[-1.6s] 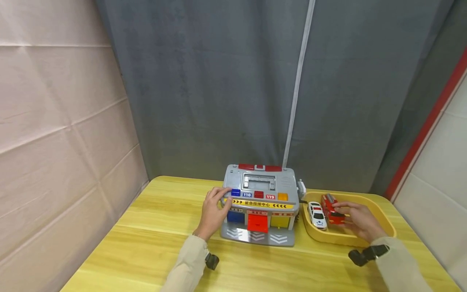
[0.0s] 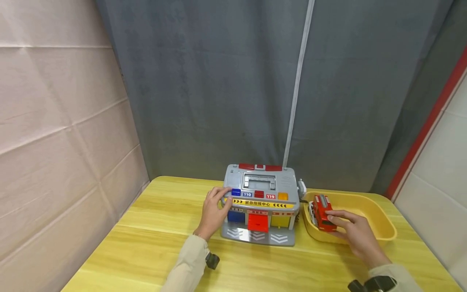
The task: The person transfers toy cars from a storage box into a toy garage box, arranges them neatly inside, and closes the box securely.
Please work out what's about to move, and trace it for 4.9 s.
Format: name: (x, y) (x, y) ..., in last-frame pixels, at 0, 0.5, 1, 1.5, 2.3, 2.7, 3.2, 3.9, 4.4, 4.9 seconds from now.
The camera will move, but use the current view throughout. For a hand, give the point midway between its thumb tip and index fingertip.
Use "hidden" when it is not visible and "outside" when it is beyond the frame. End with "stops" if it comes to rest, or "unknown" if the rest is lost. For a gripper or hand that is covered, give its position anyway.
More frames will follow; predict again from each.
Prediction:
red toy fire truck: (324, 213) (321, 217) (320, 224) (318, 231) (303, 242) (293, 243) (280, 242) (264, 242) (259, 239) (258, 236)
right hand: (326, 216) (325, 221) (325, 230) (325, 239) (309, 251) (299, 252) (283, 249) (265, 243) (260, 238) (262, 240)

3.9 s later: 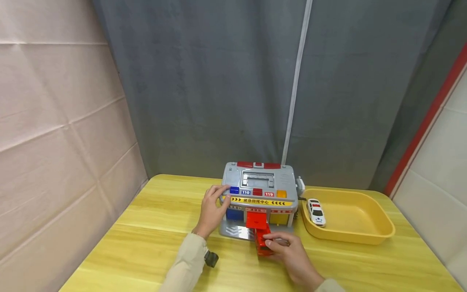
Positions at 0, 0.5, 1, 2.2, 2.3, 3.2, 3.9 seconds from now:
right hand: (263, 241) (258, 236) (260, 238) (259, 235) (258, 236) (261, 238) (264, 215)

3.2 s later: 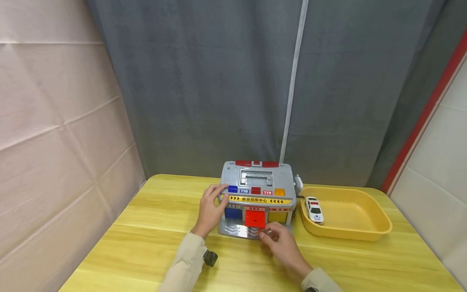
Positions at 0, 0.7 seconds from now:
right hand: (260, 236) (263, 213)

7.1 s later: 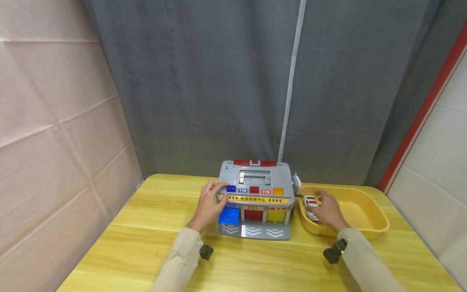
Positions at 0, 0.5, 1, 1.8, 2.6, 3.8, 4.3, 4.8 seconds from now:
white toy police car: (312, 208) (310, 206) (312, 209) (312, 203) (317, 204) (303, 224) (299, 231) (289, 234)
right hand: (313, 202) (314, 204) (314, 205) (315, 204) (318, 204) (305, 228) (300, 234) (290, 238)

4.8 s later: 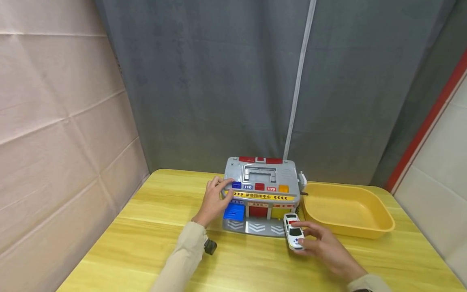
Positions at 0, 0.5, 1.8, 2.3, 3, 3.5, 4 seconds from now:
white toy police car: (294, 232) (279, 232) (242, 231) (235, 226) hidden hidden hidden
right hand: (294, 236) (281, 236) (242, 231) (237, 224) (237, 221) (244, 223) (256, 219)

